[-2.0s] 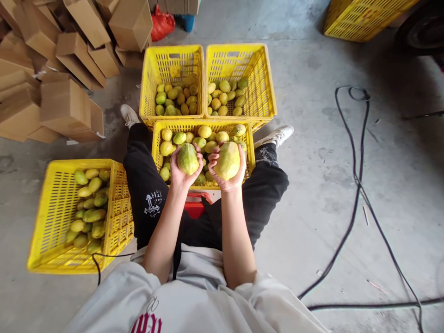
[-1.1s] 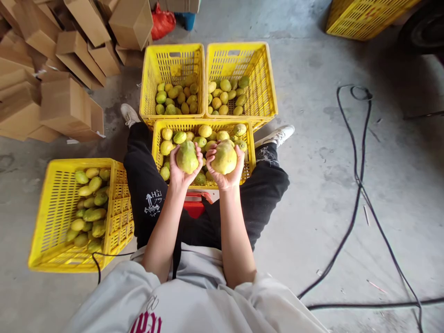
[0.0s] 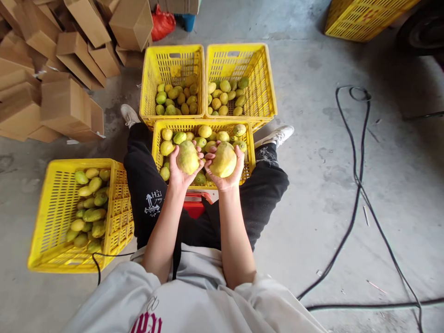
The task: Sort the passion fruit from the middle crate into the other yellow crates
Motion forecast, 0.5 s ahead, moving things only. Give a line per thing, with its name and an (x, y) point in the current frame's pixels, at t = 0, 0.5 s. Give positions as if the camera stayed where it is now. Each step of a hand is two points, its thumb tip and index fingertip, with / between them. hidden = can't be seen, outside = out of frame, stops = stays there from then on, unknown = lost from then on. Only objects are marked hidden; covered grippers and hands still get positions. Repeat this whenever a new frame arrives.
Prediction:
large yellow passion fruit: (223, 160) (229, 167)

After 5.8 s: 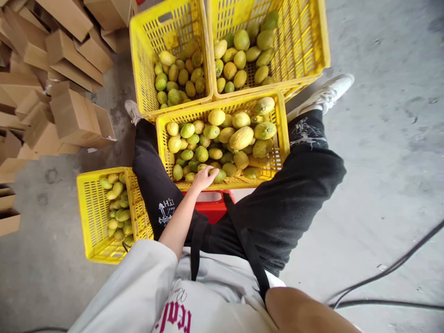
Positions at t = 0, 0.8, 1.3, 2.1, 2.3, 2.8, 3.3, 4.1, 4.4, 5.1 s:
yellow passion fruit: hidden hidden hidden (187, 167) (180, 175) (181, 168) (183, 169) (192, 173) (188, 175) (192, 174)
yellow passion fruit: hidden hidden hidden hidden hidden (235, 161) (242, 164) (225, 173) (234, 171) (237, 170)
left hand: (218, 171)/(215, 170) (216, 162)/(218, 148) (216, 157)/(218, 146) (183, 159)/(193, 163) (177, 166)/(184, 167) (175, 162)/(181, 161) (181, 161)/(182, 161) (187, 162)/(195, 163) (185, 162)/(197, 169) (190, 164)/(197, 166)

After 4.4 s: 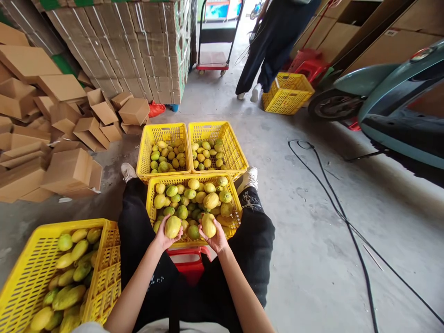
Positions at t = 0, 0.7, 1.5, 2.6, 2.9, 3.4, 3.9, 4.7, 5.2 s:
yellow passion fruit: (209, 226) (211, 225) (206, 224) (199, 229) (201, 228) stops
right hand: (211, 218)/(204, 216) (213, 217)/(205, 217) (211, 219)/(204, 216) (202, 225)/(196, 221) (203, 225)/(199, 221) (208, 223)/(202, 216) (208, 223)/(203, 219) (204, 224)/(201, 220) (207, 219)/(200, 220)

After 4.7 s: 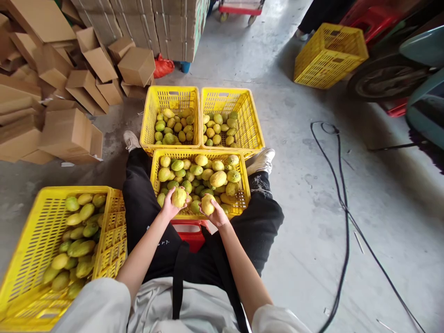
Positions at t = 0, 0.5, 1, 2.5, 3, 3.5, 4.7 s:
left hand: (177, 187)/(183, 189) (174, 189)/(183, 188) (177, 187)/(181, 191) (185, 194)/(187, 191) (181, 191)/(183, 187) (184, 193)/(185, 190) (179, 190)/(187, 191)

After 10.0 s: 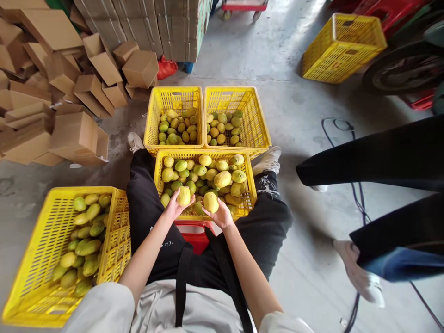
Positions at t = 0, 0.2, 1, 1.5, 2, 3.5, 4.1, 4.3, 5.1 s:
left hand: (180, 188)/(186, 187) (181, 189)/(187, 189) (182, 190)/(189, 192) (180, 191)/(186, 190) (185, 190)/(191, 195) (182, 190)/(188, 189) (182, 190)/(188, 186) (185, 192)/(190, 189) (184, 191)/(188, 191)

